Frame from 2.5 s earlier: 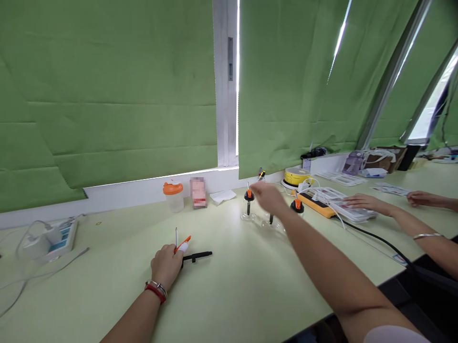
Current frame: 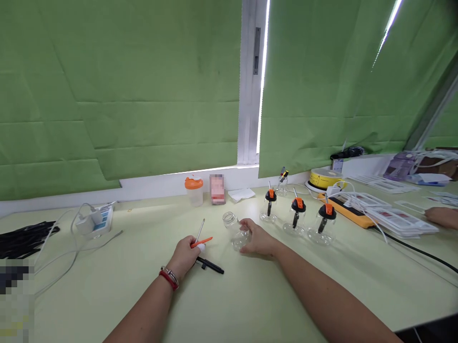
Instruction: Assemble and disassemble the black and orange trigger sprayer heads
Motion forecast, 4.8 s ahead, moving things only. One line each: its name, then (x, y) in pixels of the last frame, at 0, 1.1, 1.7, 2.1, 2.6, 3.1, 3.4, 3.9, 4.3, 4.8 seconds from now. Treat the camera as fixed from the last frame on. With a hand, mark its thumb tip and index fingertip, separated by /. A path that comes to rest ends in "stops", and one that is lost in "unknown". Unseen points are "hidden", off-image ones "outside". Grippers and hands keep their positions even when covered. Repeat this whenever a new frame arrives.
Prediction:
black and orange trigger sprayer head: (198, 257) (196, 251) (205, 257) (205, 252) (204, 249) stops
clear plastic bottle: (237, 232) (239, 247) (232, 253) (233, 249) (229, 247) (226, 247) (226, 246) (225, 247) (223, 247) (226, 252)
small metal nozzle tip: (204, 220) (187, 218) (197, 221) (193, 218) (198, 218) (198, 220) (200, 219) (195, 219) (196, 223) (199, 224)
left hand: (203, 244)/(198, 248) (200, 239)/(198, 241) (211, 242)/(207, 247) (214, 241)/(209, 245) (209, 234)/(209, 245) (205, 231)/(208, 245) (203, 231)/(209, 247) (200, 232)/(206, 242) (198, 233)/(202, 246) (201, 234)/(201, 249)
right hand: (242, 253)/(240, 225) (255, 258)/(237, 231) (246, 269)/(230, 236) (245, 266)/(230, 233) (241, 262)/(231, 229) (238, 251)/(234, 231) (239, 259)/(235, 231) (236, 263)/(233, 234) (234, 261)/(232, 233) (236, 233)/(231, 236)

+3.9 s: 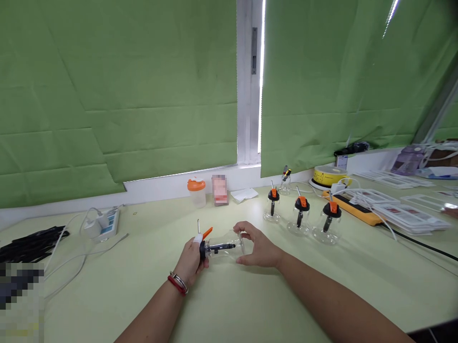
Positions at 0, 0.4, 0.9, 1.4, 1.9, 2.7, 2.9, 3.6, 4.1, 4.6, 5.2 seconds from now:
left hand: (203, 233)/(209, 243) (201, 235)/(206, 247) (204, 235)/(204, 250) (199, 233)/(201, 247) (197, 232)/(204, 241) (219, 252)/(216, 237) stops
right hand: (240, 263)/(236, 234) (237, 262)/(235, 234) (239, 233)/(234, 237) (238, 250)/(231, 235) (237, 246)/(232, 223) (245, 228)/(236, 225) (245, 226)/(237, 232) (244, 227)/(238, 237) (246, 225)/(243, 242) (246, 224)/(239, 242) (244, 227)/(237, 235)

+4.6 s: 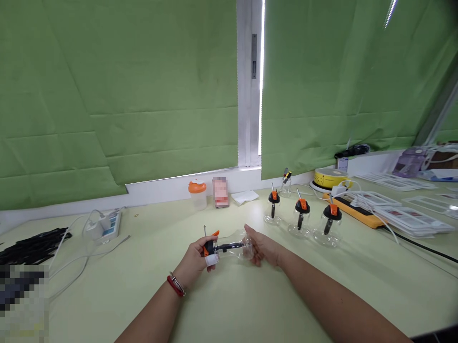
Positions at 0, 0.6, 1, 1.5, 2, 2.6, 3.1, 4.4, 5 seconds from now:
right hand: (247, 226)/(240, 244) (245, 229)/(237, 237) (243, 236)/(237, 223) (245, 230)/(237, 236) (243, 240)/(237, 222) (243, 247)/(236, 226) (243, 233)/(235, 235) (242, 233)/(236, 239) (241, 242)/(236, 227)

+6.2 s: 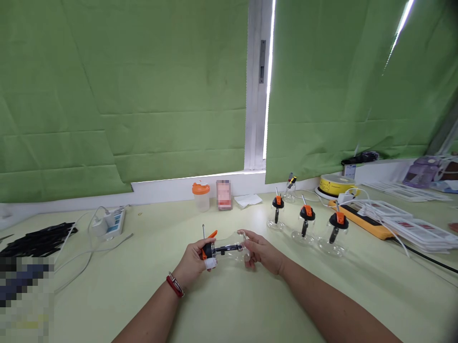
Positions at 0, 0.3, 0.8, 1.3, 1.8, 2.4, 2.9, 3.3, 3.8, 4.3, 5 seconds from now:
black and orange trigger sprayer head: (208, 251) (209, 253) (207, 250) (208, 250) (208, 251) (209, 246) (213, 241) (212, 242) (210, 245) (205, 244) (205, 245)
clear plastic bottle: (231, 249) (233, 252) (230, 248) (231, 250) (232, 252) (233, 251) (216, 265) (215, 280) (209, 279) (206, 273) (204, 274)
small metal nozzle tip: (203, 225) (205, 226) (202, 227) (204, 228) (203, 226) (202, 223) (215, 212) (235, 227) (240, 237) (231, 234) (231, 237)
left hand: (220, 262)/(219, 241) (220, 264)/(220, 243) (218, 260)/(217, 242) (220, 260)/(219, 242) (219, 262)/(219, 243) (218, 255)/(215, 231) (221, 255)/(203, 224) (220, 268)/(220, 243) (213, 246)/(216, 241) (206, 240)/(208, 239) (206, 240)/(209, 241)
right hand: (244, 240)/(237, 233) (246, 234)/(239, 244) (243, 250)/(238, 229) (243, 242)/(237, 235) (243, 240)/(238, 241) (244, 237)/(235, 243) (225, 275)/(220, 262) (241, 233)/(233, 239) (238, 233)/(242, 238) (229, 229)/(231, 235) (228, 234)/(232, 235)

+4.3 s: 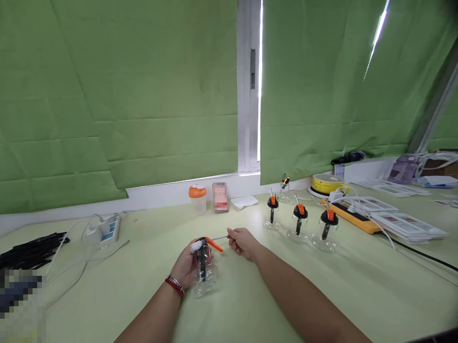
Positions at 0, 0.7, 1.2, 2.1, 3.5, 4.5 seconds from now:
black and orange trigger sprayer head: (203, 247) (203, 248) (190, 245) (192, 249) (203, 255) (189, 249)
clear plastic bottle: (205, 276) (202, 277) (199, 269) (214, 247) (225, 257) (252, 235)
left hand: (204, 243)/(206, 242) (204, 243)/(206, 244) (192, 240)/(194, 242) (193, 237)/(195, 240) (205, 239)/(202, 250) (190, 236)/(191, 245)
right hand: (226, 231)/(229, 237) (226, 236)/(229, 237) (226, 243)/(228, 242) (220, 237)/(220, 243) (226, 270)/(224, 242) (256, 246)/(257, 224)

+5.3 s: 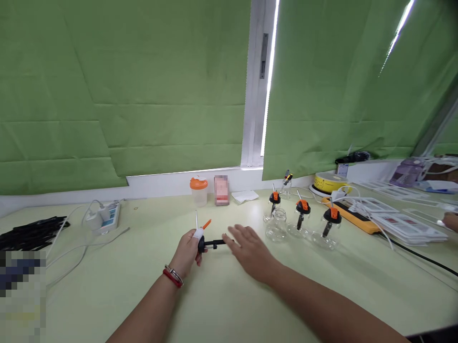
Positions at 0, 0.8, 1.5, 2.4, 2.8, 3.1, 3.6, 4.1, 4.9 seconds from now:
black and orange trigger sprayer head: (202, 244) (212, 240) stops
left hand: (203, 228)/(203, 239) (217, 241)/(215, 238) (218, 239)/(213, 240) stops
right hand: (239, 249)/(223, 238) (230, 244)/(226, 245) (226, 239)/(222, 236) stops

